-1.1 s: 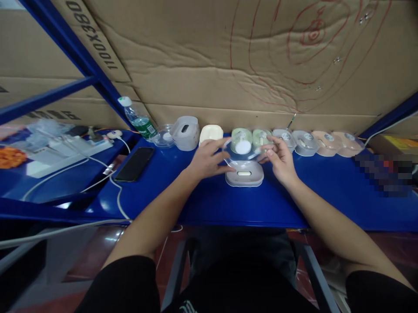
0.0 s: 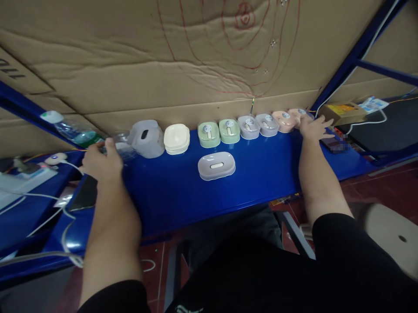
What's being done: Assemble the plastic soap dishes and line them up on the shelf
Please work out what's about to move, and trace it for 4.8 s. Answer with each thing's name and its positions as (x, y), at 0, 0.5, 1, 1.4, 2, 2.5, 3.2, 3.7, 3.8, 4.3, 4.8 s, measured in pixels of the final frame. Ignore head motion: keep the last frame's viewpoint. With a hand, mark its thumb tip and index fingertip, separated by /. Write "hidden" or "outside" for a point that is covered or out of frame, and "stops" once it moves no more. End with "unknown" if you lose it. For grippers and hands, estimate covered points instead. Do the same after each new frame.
gray slotted soap dish insert: (217, 166) (217, 166) (217, 166) (214, 160) (213, 157) (217, 147) (221, 142) (221, 142) (221, 142) (222, 140) (225, 149)
cream soap dish base: (217, 167) (217, 167) (217, 167) (214, 162) (213, 159) (208, 163) (174, 134) (180, 136) (180, 136) (174, 134) (171, 133)
left hand: (112, 143)/(108, 147) (111, 141)/(105, 145) (186, 151)/(183, 146) (210, 177)/(208, 151) (210, 173)/(207, 144) (207, 174)/(196, 134) (184, 142)/(170, 137) (189, 149)/(176, 140) (186, 150)/(175, 141) (185, 145)/(177, 140) (211, 166)/(213, 152)
right hand: (303, 119)/(319, 116) (295, 119)/(317, 110) (227, 185)/(211, 158) (222, 175)/(212, 144) (221, 173)/(213, 143) (224, 162)/(221, 137) (226, 157)/(225, 133) (226, 156)/(225, 133) (226, 156)/(225, 133) (227, 153)/(224, 136) (242, 130)/(225, 143)

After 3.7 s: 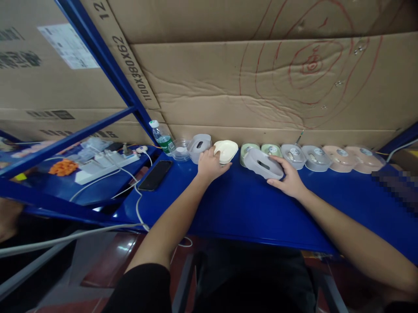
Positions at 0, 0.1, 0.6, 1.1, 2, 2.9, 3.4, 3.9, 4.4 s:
gray slotted soap dish insert: (263, 165) (263, 165) (264, 163) (265, 173) (199, 142) stops
left hand: (229, 164)/(221, 154) (227, 164)/(220, 154) (227, 160)/(221, 154) (248, 185)/(253, 172) (203, 149)/(191, 143) (169, 143)/(161, 146) unknown
right hand: (265, 181)/(269, 157) (265, 181)/(269, 157) (268, 178)/(267, 160) (288, 159)/(266, 167) (262, 180)/(259, 170) (263, 180)/(259, 172) (262, 180)/(259, 173) (258, 183)/(254, 170) (251, 184)/(249, 164)

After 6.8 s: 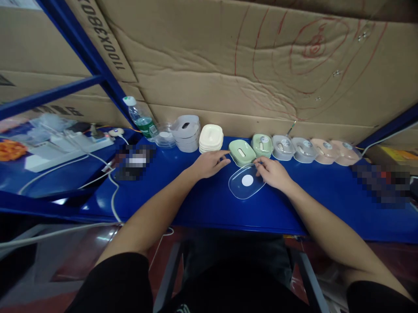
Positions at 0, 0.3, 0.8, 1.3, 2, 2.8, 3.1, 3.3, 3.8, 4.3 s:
clear soap dish lid: (247, 181) (244, 182) (241, 185) (241, 182) (241, 182) (241, 182) (241, 182) (241, 182) (230, 177) (224, 176)
green slotted soap dish insert: (242, 152) (243, 153) (238, 145) (234, 149) (247, 146) (240, 143) (237, 151) stops
cream soap dish base: (242, 153) (243, 154) (238, 146) (234, 150) (246, 148) (260, 143) (263, 142) (259, 157) (264, 149) (261, 139)
left hand: (229, 161)/(231, 154) (237, 177)/(240, 163) (234, 165)/(235, 157) (232, 163)/(234, 153) (239, 164)/(238, 160) (231, 157)/(230, 154) (226, 158)/(229, 157) (226, 154)/(228, 153) (217, 169)/(221, 170) (217, 165)/(215, 168)
right hand: (257, 165)/(253, 166) (256, 168)/(253, 167) (252, 172)/(245, 161) (250, 168)/(248, 160) (249, 163)/(247, 161) (260, 158)/(261, 160) (281, 157)/(278, 162) (281, 157)/(280, 165) (284, 147)/(282, 160) (265, 154)/(263, 158)

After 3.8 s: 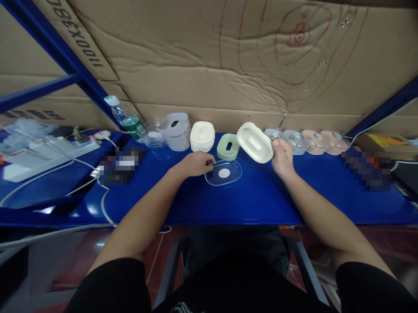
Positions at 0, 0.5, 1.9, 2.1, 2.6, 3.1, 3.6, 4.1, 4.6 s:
cream soap dish base: (255, 143) (251, 133) (236, 138) (237, 138) (237, 139) (249, 147) (265, 145) (257, 152) (246, 172)
left hand: (210, 166)/(214, 167) (209, 162)/(208, 165) (224, 159)/(225, 152) (224, 159)/(225, 152) (223, 158)/(225, 152) (230, 168)/(234, 163) (222, 160)/(223, 156) stops
right hand: (274, 140)/(273, 153) (256, 148)/(255, 152) (240, 161)/(240, 164) (241, 161)/(240, 164) (240, 161)/(240, 163) (253, 150)/(252, 144) (273, 137)/(271, 133) (263, 143)/(259, 138) (245, 162)/(237, 157)

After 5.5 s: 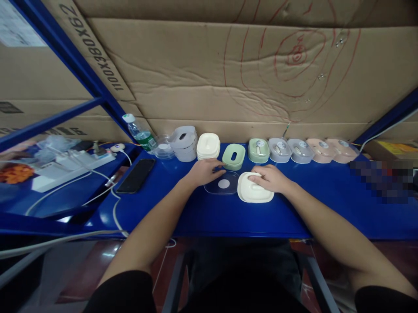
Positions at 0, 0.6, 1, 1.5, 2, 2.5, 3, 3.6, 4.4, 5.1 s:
clear soap dish lid: (223, 183) (220, 183) (216, 180) (216, 180) (216, 180) (203, 180) (195, 178) stops
green slotted soap dish insert: (234, 156) (234, 156) (234, 156) (234, 156) (234, 156) (234, 156) (238, 164) (242, 167) (252, 190) (241, 175)
cream soap dish base: (255, 187) (255, 188) (254, 190) (254, 190) (254, 190) (254, 190) (254, 190) (254, 190) (253, 193) (241, 178)
left hand: (225, 171)/(225, 167) (220, 172)/(219, 170) (212, 173)/(210, 174) (212, 172)/(209, 173) (213, 172)/(209, 174) (202, 171)/(202, 172) (234, 183)/(232, 164) (237, 179)/(232, 168) (241, 202)/(243, 188) (233, 189)/(232, 178)
right hand: (248, 177)/(253, 179) (247, 179)/(253, 181) (246, 180)/(251, 182) (247, 177)/(246, 177) (249, 176)/(245, 176) (245, 171)/(239, 164) (238, 176)/(234, 174) (244, 177)/(242, 158) (260, 209)/(247, 180) (244, 190)/(239, 170)

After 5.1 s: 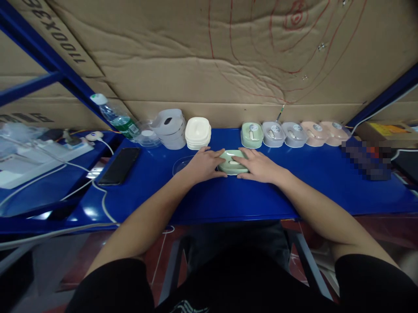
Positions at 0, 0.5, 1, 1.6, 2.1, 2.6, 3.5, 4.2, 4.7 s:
cream soap dish base: (198, 130) (198, 130) (198, 130) (198, 130) (198, 130) (198, 130) (197, 129) (218, 133) (226, 166)
clear soap dish lid: (185, 166) (185, 166) (197, 162) (231, 155) (233, 158) (233, 157) (228, 136) (232, 135) (232, 135)
green slotted soap dish insert: (233, 162) (233, 160) (233, 162) (233, 161) (233, 162) (233, 160) (228, 140) stops
cream soap dish base: (233, 164) (232, 163) (233, 164) (233, 164) (234, 164) (233, 162) (229, 142) stops
left hand: (226, 176)/(224, 165) (226, 175)/(227, 160) (207, 173)/(208, 144) (228, 171)/(223, 143) (228, 175)/(226, 145) (227, 173)/(225, 147) (212, 148)/(200, 134) (211, 152)/(206, 144) (218, 162)/(212, 163)
right hand: (237, 176)/(232, 157) (236, 177)/(231, 156) (235, 179)/(231, 153) (241, 172)/(237, 139) (244, 176)/(238, 144) (241, 176)/(239, 141) (235, 166)/(232, 144) (239, 157)/(247, 125) (237, 168)/(234, 159)

